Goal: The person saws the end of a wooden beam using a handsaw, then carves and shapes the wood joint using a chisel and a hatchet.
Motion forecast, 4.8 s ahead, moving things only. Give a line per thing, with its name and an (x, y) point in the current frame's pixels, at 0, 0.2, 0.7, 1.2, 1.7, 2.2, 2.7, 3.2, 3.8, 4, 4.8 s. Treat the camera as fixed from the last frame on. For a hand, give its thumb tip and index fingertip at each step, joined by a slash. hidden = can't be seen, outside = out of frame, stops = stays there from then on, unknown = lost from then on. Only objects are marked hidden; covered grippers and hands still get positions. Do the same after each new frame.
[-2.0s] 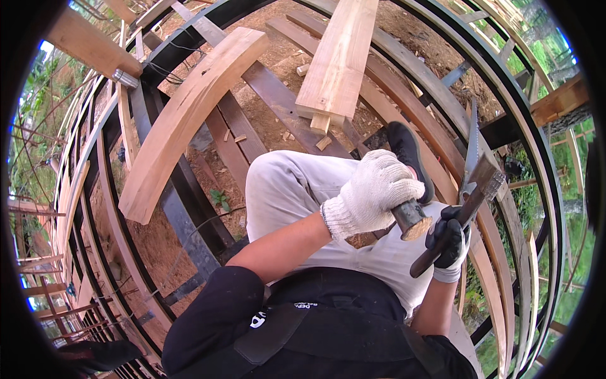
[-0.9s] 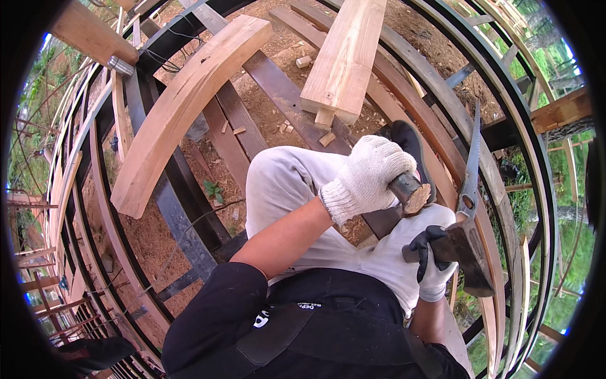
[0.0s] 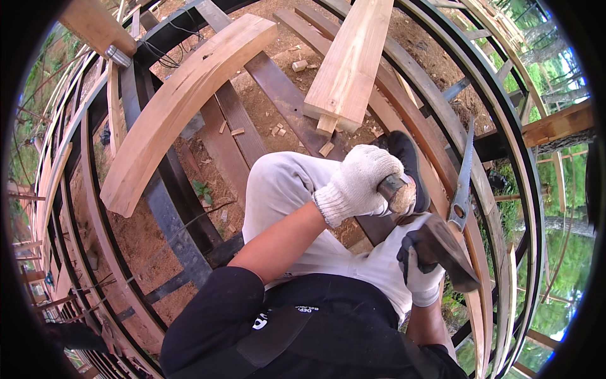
wood-handled chisel: (391, 188) (399, 200) (399, 90) (419, 96) (414, 94) (420, 102) (420, 103) (420, 106) (419, 110) (419, 109) (404, 97)
hatchet: (437, 246) (446, 249) (464, 238) (458, 237) (462, 222) (470, 217) (466, 219) (465, 219) (464, 160) (498, 154) (477, 127)
left hand: (384, 193)/(397, 177) (391, 200)/(407, 186) (404, 113)/(403, 94) (417, 117)/(417, 90) (413, 116)/(415, 93) (416, 121)/(420, 96) (415, 124)/(420, 96) (415, 126)/(420, 99) (415, 128)/(421, 103) (414, 126)/(420, 103) (401, 121)/(408, 103)
right hand: (406, 247)/(407, 238) (417, 247)/(417, 238) (447, 236)/(449, 224) (440, 237)/(443, 226) (445, 224)/(451, 208) (453, 219)/(461, 201) (449, 222)/(457, 204) (448, 222)/(456, 204) (458, 175)/(472, 154) (478, 159)/(485, 140) (471, 141)/(484, 120)

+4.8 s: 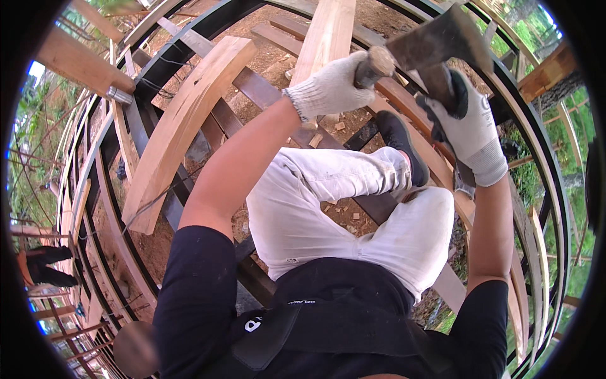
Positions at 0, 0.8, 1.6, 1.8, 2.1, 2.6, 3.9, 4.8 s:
wood-handled chisel: (366, 72) (344, 64) (352, 71) (343, 73) (347, 70) (344, 84) (351, 77) (333, 97)
hatchet: (436, 76) (451, 88) (418, 70) (418, 60) (445, 69) (406, 77) (425, 74) (418, 173)
left hand: (369, 94)/(372, 77) (358, 84)/(354, 74) (368, 92)/(362, 85) (361, 92)/(357, 86) (363, 90)/(359, 84) (357, 101)/(357, 94) (365, 100)/(364, 93) (322, 73)/(315, 57)
right hand: (432, 91)/(442, 68) (437, 105)/(458, 78) (423, 95)/(436, 71) (422, 91)/(431, 68) (442, 93)/(454, 71) (419, 102)/(422, 84) (430, 101)/(437, 83) (406, 178)/(407, 167)

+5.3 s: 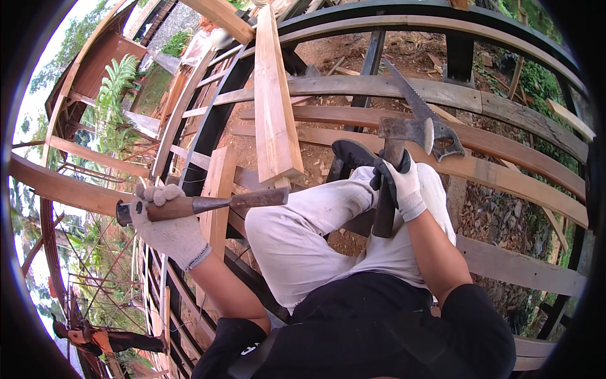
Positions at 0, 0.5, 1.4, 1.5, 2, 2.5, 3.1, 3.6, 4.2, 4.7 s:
wood-handled chisel: (201, 205) (184, 192) (222, 147) (225, 151) (324, 155) (263, 138) (257, 142) (257, 144) (248, 152) (249, 150)
hatchet: (393, 159) (402, 158) (417, 161) (411, 157) (407, 164) (401, 169) (324, 152) (249, 120) (204, 127) (224, 126)
left hand: (138, 202)/(141, 192) (138, 177)/(125, 169) (202, 109)/(196, 108) (208, 114)/(204, 113) (327, 156)/(318, 142) (276, 139)/(263, 128) (270, 141)/(258, 131) (269, 141)/(260, 134) (259, 142)/(250, 138) (261, 141)/(252, 137)
right hand: (379, 161)/(384, 155) (389, 160)/(395, 152) (399, 154)/(404, 150) (395, 153)/(401, 148) (395, 162)/(401, 156) (388, 170)/(395, 166) (323, 169)/(322, 144) (260, 131)/(268, 112) (221, 140)/(228, 118) (236, 137)/(238, 117)

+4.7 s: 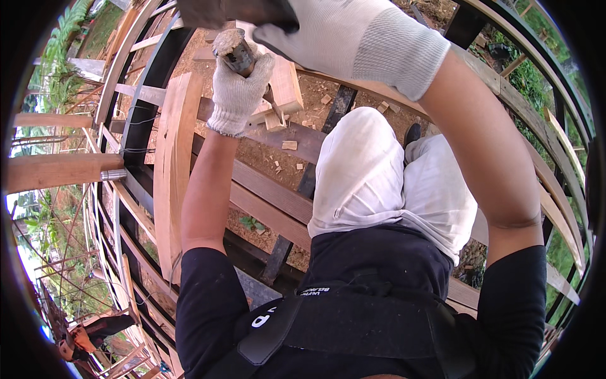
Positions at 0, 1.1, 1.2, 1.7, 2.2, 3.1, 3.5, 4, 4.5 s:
hatchet: (251, 9) (265, 26) (270, 16) (284, 5) (254, 6) (274, 14) (272, 0) (286, 25) (268, 40)
right hand: (276, 30)/(282, 0) (286, 28)/outside (296, 35)/(304, 7) (301, 27)/(316, 1) (273, 34)/(280, 0) (287, 39)/(297, 6) (302, 29)/(299, 2) (310, 37)/(310, 10) (300, 57)/(297, 31)

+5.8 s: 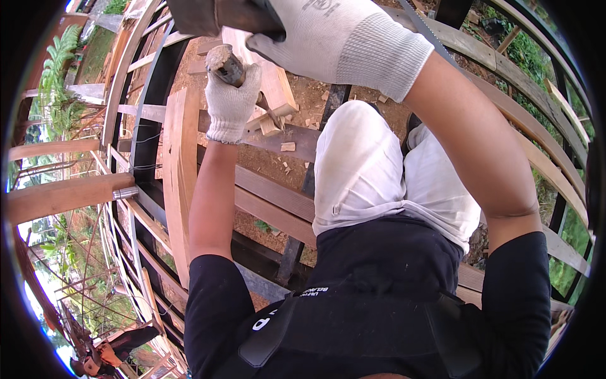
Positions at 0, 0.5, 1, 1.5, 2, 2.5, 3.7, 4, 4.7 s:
wood-handled chisel: (239, 80) (248, 82) (171, 141) (244, 210) (252, 221) (301, 191) (238, 176) stops
hatchet: (237, 13) (262, 47) (388, 87) (429, 149) (446, 151) (506, 122) (496, 121) stops
pale wooden beam with tenon: (268, 74) (268, 74) (268, 74) (268, 74) (268, 74) (268, 74) (238, 45) (241, 55) (258, 42)
left hand: (257, 68)/(238, 61) (263, 70)/(244, 61) (168, 116)/(155, 115) (290, 190)/(273, 179) (302, 198)/(286, 185) (284, 192)/(265, 184) (246, 85)/(253, 83) (247, 82)/(248, 85) (283, 60)/(247, 54)
right hand: (263, 47)/(271, 19) (276, 57)/(281, 30) (378, 111)/(384, 91) (422, 133)/(426, 130) (442, 128)/(442, 126) (492, 109)/(496, 110) (272, 88)/(297, 82) (277, 83)/(295, 86) (318, 74)/(320, 70)

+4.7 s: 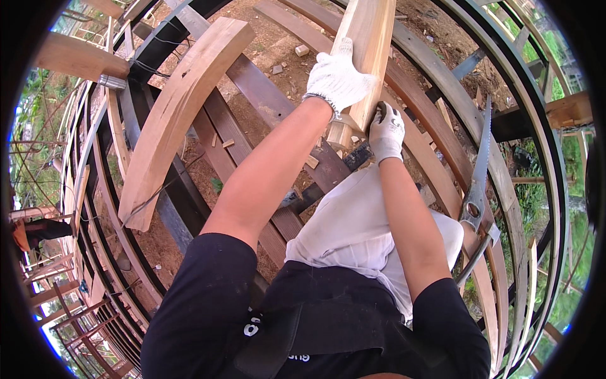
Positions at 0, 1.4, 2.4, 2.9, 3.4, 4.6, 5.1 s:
wood-handled chisel: (282, 202) (258, 204) (301, 307) (331, 288) (324, 298) (306, 299) (306, 296)
hatchet: (479, 251) (484, 255) (454, 295) (411, 292) (403, 314) (363, 313) (363, 311)
left hand: (372, 82)/(340, 43) (271, 205)/(265, 190) (340, 223)/(334, 219) (330, 254)/(343, 222) (334, 238)/(344, 229) (326, 223)/(345, 225) (323, 219)/(346, 221)
right hand: (381, 110)/(383, 106) (480, 251)/(480, 254) (433, 288)/(442, 275) (401, 293)/(417, 279) (393, 308)/(414, 299) (367, 308)/(373, 294) (368, 308)/(372, 294)

